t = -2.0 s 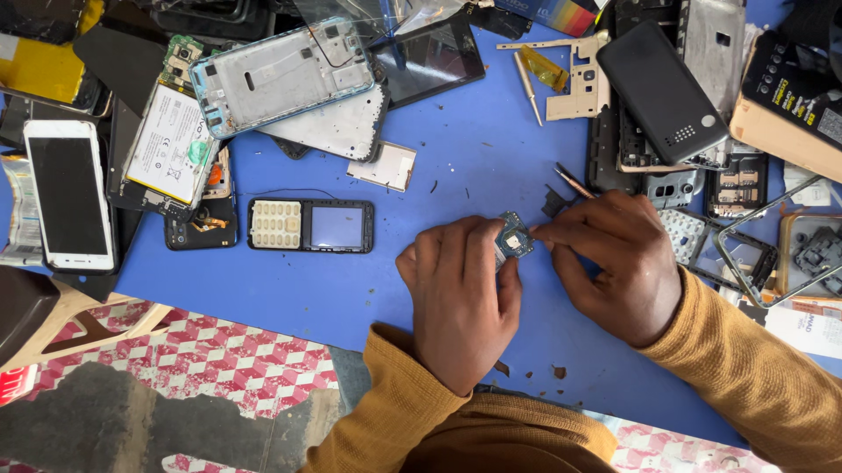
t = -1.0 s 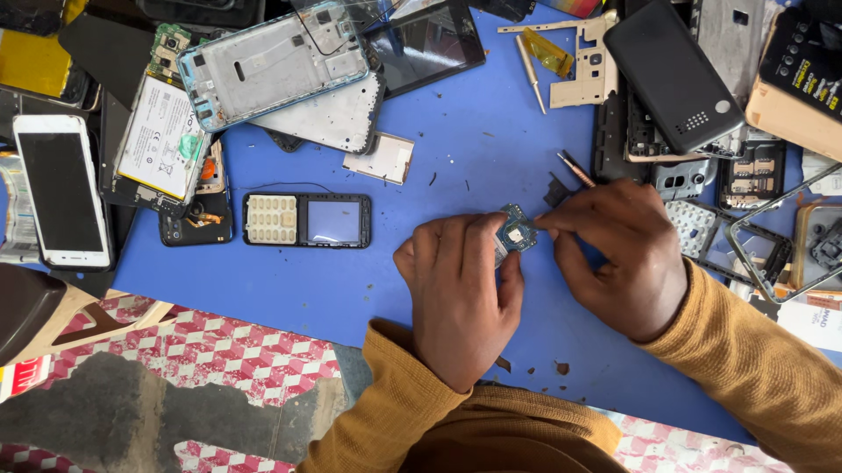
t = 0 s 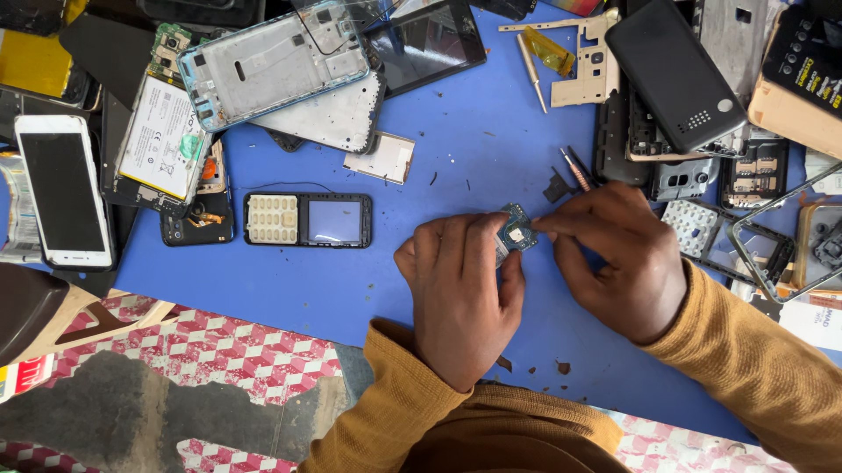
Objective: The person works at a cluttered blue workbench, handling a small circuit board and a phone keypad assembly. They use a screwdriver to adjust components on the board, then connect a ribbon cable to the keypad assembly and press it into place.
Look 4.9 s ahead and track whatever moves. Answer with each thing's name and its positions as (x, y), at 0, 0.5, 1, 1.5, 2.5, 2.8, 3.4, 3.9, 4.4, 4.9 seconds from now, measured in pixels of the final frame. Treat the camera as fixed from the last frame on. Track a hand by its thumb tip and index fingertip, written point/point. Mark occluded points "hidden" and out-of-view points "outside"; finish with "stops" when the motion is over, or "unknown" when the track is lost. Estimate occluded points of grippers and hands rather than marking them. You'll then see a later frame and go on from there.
small blue circuit board: (514, 231) (514, 232) (514, 233) (516, 232) (516, 233) (515, 234) (522, 245) (512, 249) stops
thin metal scraper blade: (529, 222) (529, 222) (529, 222) (528, 221) (529, 221) (535, 228) (538, 234) (540, 239) (535, 231) (534, 232)
left hand: (515, 257)/(501, 213) (515, 258)/(503, 214) (516, 258)/(505, 215) (515, 256)/(504, 213) (516, 257)/(505, 213) (514, 258)/(503, 216) (508, 267)/(520, 238) (519, 281)/(497, 230) stops
right hand: (564, 233)/(544, 219) (565, 231)/(541, 218) (563, 231)/(542, 218) (564, 231)/(543, 216) (553, 231)/(540, 214) (554, 227)/(545, 214) (547, 224)/(553, 195) (551, 245)/(546, 220) (543, 233)/(540, 210) (540, 235)/(534, 206)

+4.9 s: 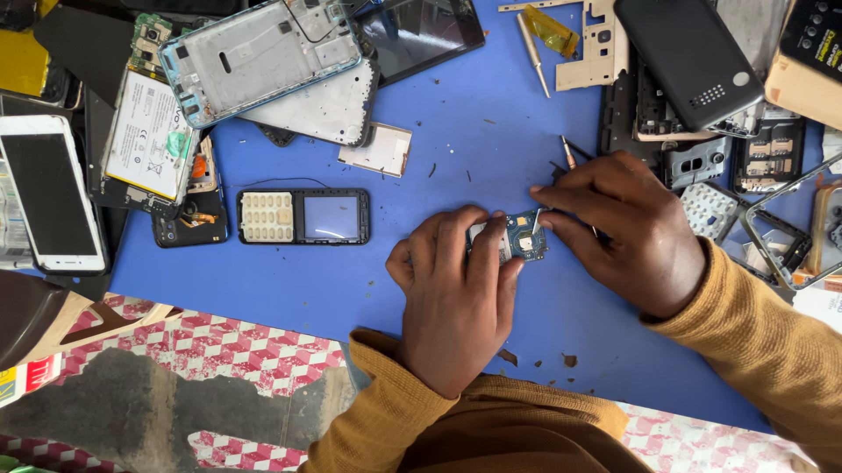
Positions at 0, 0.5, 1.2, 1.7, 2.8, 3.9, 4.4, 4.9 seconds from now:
right hand: (544, 222)/(538, 192) (551, 222)/(542, 194) (542, 230)/(541, 193) (550, 232)/(543, 202) (541, 232)/(529, 205) stops

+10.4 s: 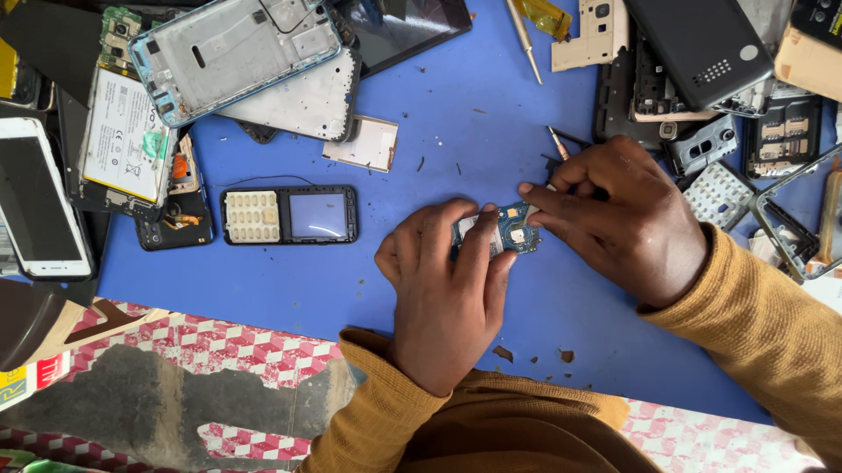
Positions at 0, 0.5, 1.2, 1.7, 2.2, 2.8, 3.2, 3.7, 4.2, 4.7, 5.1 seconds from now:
right hand: (535, 224)/(524, 194) (537, 220)/(529, 195) (533, 222)/(526, 194) (539, 231)/(526, 198) (536, 223)/(525, 195) (541, 217)/(525, 191) (538, 213)/(524, 193) (543, 214)/(535, 193) (564, 225)/(539, 213) (549, 242)/(528, 220) (547, 238)/(534, 212)

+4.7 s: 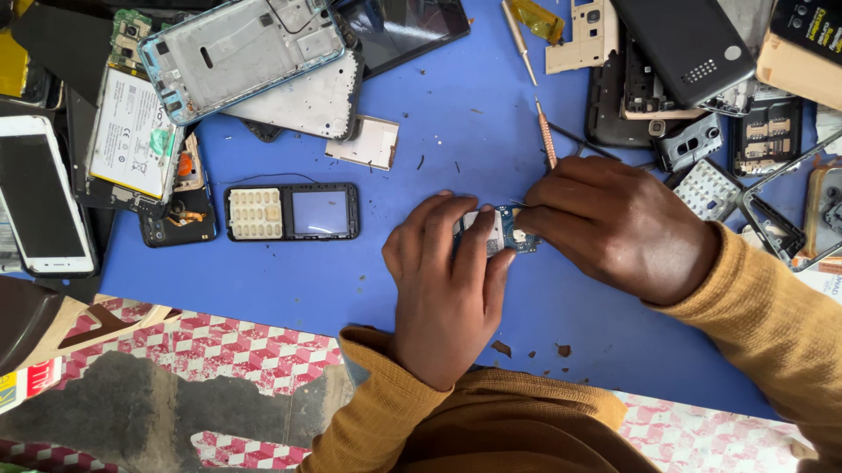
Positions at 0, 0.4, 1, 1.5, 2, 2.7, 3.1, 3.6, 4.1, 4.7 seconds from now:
thin metal scraper blade: hidden hidden hidden hidden hidden (514, 203) (513, 195) (513, 195) (544, 195) (575, 139)
right hand: (548, 236)/(527, 215) (546, 233)/(533, 208) (549, 233)/(532, 219) (559, 225)/(536, 220) (548, 229)/(532, 218) (549, 233)/(527, 212) (535, 226)/(530, 214) (530, 225)/(530, 218) (551, 207)/(549, 203) (566, 180)/(565, 165)

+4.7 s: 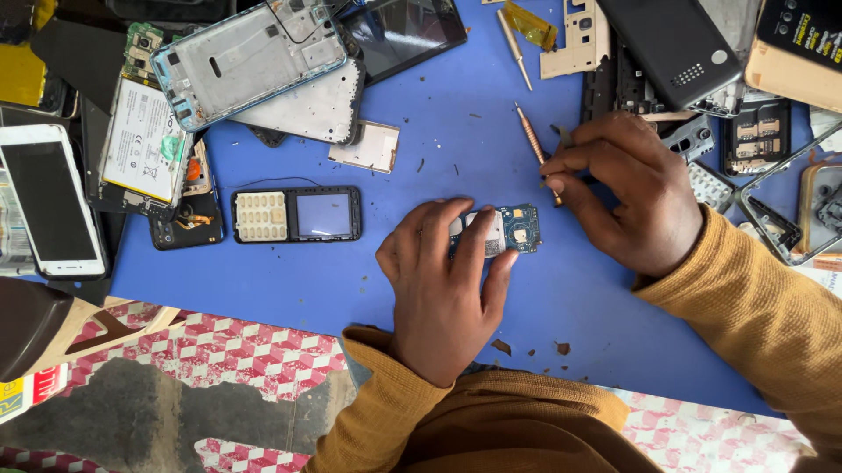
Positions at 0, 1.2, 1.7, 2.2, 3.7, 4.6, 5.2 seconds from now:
small blue circuit board: (495, 231) (476, 236) (476, 236) (476, 236) (476, 236) (476, 236) (466, 240)
thin metal scraper blade: (563, 142) (568, 168) (581, 147) (579, 142) (583, 138) (573, 142) hidden
small LCD screen with ribbon cable: (367, 146) (367, 146) (367, 146) (370, 138) (371, 138) (380, 144) (429, 212)
left hand: (514, 256)/(487, 213) (487, 248)/(481, 239) (371, 193)/(364, 185) (351, 152)/(354, 158) (388, 157)/(366, 165) (339, 143)/(334, 154) (405, 221)/(389, 225)
right hand: (556, 182)/(555, 167) (572, 196)/(558, 192) (601, 169)/(571, 162) (596, 161)/(568, 157) (593, 163)/(570, 156) (588, 167)/(565, 160) (504, 271)/(491, 216)

